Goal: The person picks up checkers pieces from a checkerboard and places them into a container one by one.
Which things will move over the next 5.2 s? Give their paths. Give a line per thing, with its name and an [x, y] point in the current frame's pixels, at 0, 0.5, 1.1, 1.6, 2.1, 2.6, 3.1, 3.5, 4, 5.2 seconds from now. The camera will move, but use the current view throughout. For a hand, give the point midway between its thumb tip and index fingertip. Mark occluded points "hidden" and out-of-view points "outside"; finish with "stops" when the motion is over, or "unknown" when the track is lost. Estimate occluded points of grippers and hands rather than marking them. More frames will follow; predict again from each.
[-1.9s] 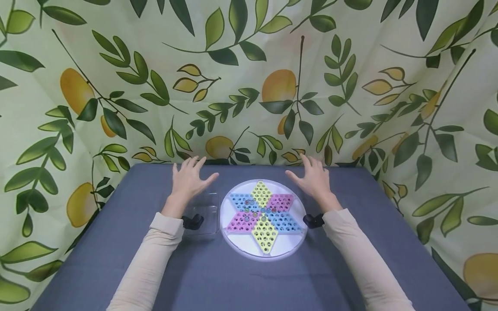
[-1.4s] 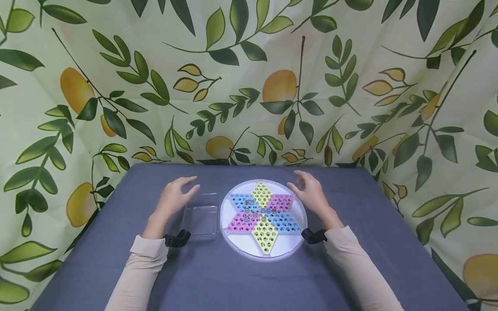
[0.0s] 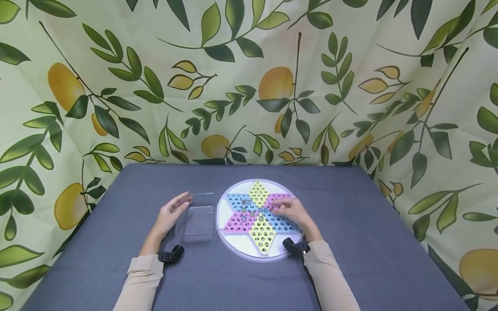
red glass marble: [271, 210] [270, 209] [270, 209] [266, 201] [241, 203] [218, 208] [210, 217] [208, 220] [208, 233] [208, 233]
right hand: [275, 210] [274, 212] [273, 209] [268, 202] [243, 205] [220, 212] [209, 220] [208, 222] [222, 214] [266, 209]

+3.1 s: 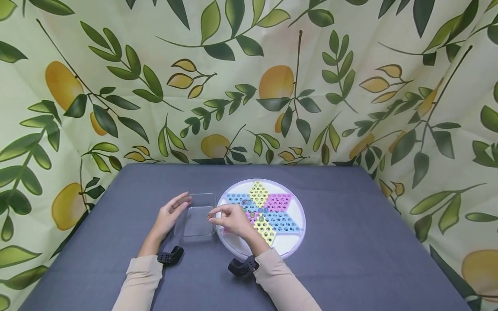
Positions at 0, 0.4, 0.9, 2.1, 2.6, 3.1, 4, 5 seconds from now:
red glass marble: [209, 217] [208, 221] [207, 234] stops
blue glass marble: [265, 210] [265, 210] [265, 210] [265, 210] [265, 210] [265, 210] [266, 209] [241, 209]
right hand: [209, 220] [208, 223] [221, 214] [266, 209] [267, 211] [267, 212] [268, 211] [240, 212]

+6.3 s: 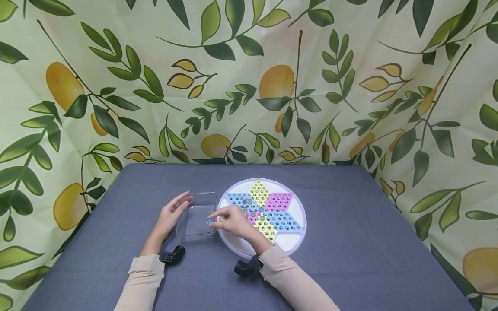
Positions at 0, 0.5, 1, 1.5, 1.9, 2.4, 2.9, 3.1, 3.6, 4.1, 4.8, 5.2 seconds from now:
blue glass marble: [209, 221] [211, 209] stops
right hand: [209, 225] [209, 224] [221, 223] [238, 219] [251, 217] [262, 216] [264, 218] stops

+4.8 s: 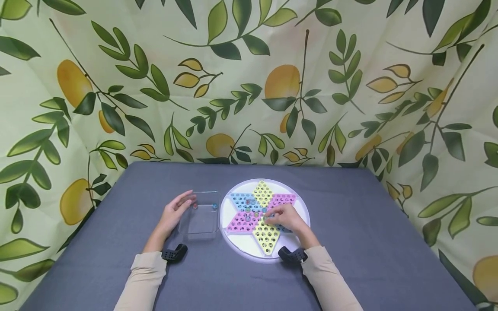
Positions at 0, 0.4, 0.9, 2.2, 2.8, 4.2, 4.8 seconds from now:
pale green glass marble: [265, 218] [266, 216] [264, 209] [219, 213] [215, 218] [191, 234] [191, 234]
right hand: [267, 221] [269, 219] [267, 211] [219, 216] [214, 222] [249, 209] [263, 205]

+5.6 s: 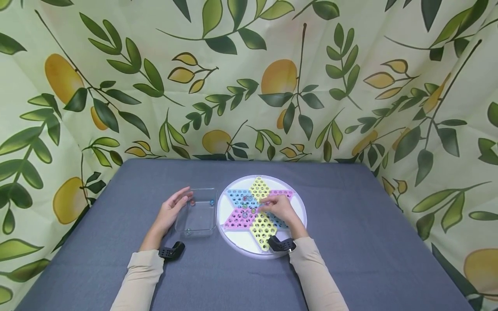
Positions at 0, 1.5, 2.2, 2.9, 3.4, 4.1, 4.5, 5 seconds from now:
blue glass marble: [260, 206] [258, 204] [244, 203] [219, 210] [208, 215] [188, 237] stops
right hand: [261, 208] [257, 206] [244, 206] [221, 212] [211, 216] [209, 220] [216, 219] [234, 216]

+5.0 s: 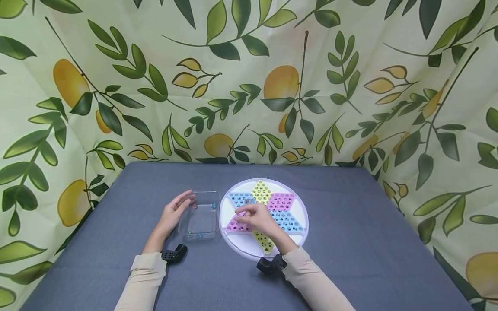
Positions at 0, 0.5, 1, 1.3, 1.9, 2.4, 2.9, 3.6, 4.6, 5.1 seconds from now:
yellow glass marble: [256, 213] [256, 213] [256, 213] [254, 212] [254, 213] [254, 210] [251, 206] [238, 206] [217, 214] [212, 219]
right hand: [236, 219] [253, 213] [256, 212] [255, 215] [255, 217] [255, 213] [253, 209] [238, 209] [216, 218] [212, 222]

